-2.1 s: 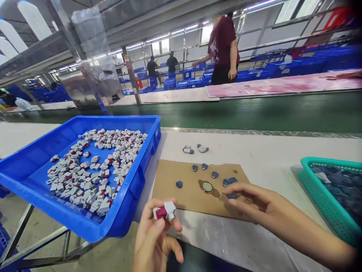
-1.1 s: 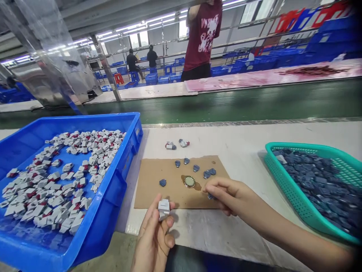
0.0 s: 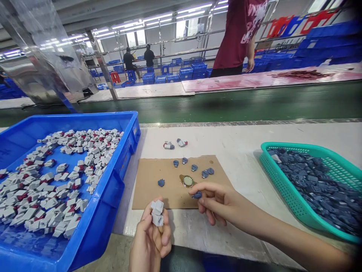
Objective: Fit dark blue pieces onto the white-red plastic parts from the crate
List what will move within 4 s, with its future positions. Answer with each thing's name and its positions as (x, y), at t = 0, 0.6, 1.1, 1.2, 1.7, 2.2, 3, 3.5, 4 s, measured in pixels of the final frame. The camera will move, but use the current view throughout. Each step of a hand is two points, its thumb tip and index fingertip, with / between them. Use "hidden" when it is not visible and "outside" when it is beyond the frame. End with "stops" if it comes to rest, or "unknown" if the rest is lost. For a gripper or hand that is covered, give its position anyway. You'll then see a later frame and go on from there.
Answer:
white-red plastic part: (157, 212) (173, 192) (174, 193) (174, 193) (168, 192) (169, 193) (171, 196) stops
dark blue piece: (197, 195) (193, 176) (187, 181) (186, 181) (183, 180) (186, 181) (181, 193) stops
left hand: (156, 208)/(161, 200) (178, 193)/(172, 186) (178, 195)/(172, 186) (178, 195)/(172, 186) (172, 194)/(168, 186) (173, 197)/(167, 185) (178, 200)/(171, 189) stops
right hand: (197, 197)/(189, 195) (195, 177)/(189, 176) (193, 178)/(192, 181) (192, 178)/(191, 181) (185, 182)/(180, 179) (187, 185)/(184, 178) (185, 195)/(180, 191) (184, 198)/(179, 194) (181, 199)/(178, 196)

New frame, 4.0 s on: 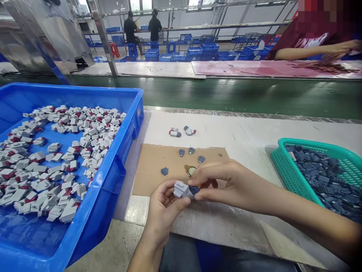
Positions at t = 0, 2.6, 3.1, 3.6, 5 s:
white-red plastic part: hidden hidden (68, 220) (178, 196) (171, 191)
left hand: (190, 197)/(182, 184) (70, 147)/(68, 155) unknown

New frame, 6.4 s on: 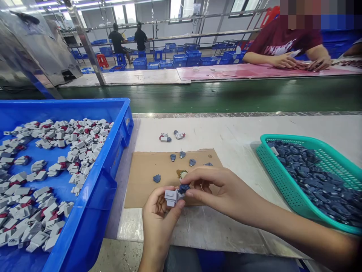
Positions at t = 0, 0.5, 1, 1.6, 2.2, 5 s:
white-red plastic part: (173, 197) (176, 199) (161, 194) (158, 191) (155, 192) hidden
dark blue piece: (184, 188) (185, 193) (169, 188) (167, 187) (159, 183) hidden
left hand: (182, 198)/(174, 189) (186, 201)/(177, 191) (170, 195)/(166, 191) (166, 192)/(163, 189) (158, 191)/(159, 181) (31, 166)/(33, 166)
right hand: (188, 189)/(180, 185) (190, 194)/(181, 193) (170, 200)/(164, 179) (167, 193)/(161, 180) (154, 201)/(151, 170) unknown

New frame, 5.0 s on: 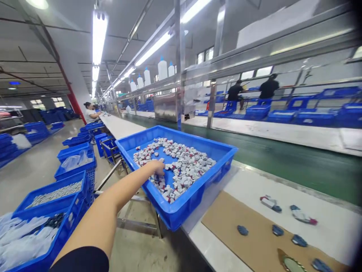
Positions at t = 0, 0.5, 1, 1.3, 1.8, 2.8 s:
white-red plastic part: hidden (167, 161) outside outside outside hidden
left hand: (172, 163)/(170, 163) (173, 162)/(172, 159) outside outside outside/(290, 249) (263, 263)/(272, 269)

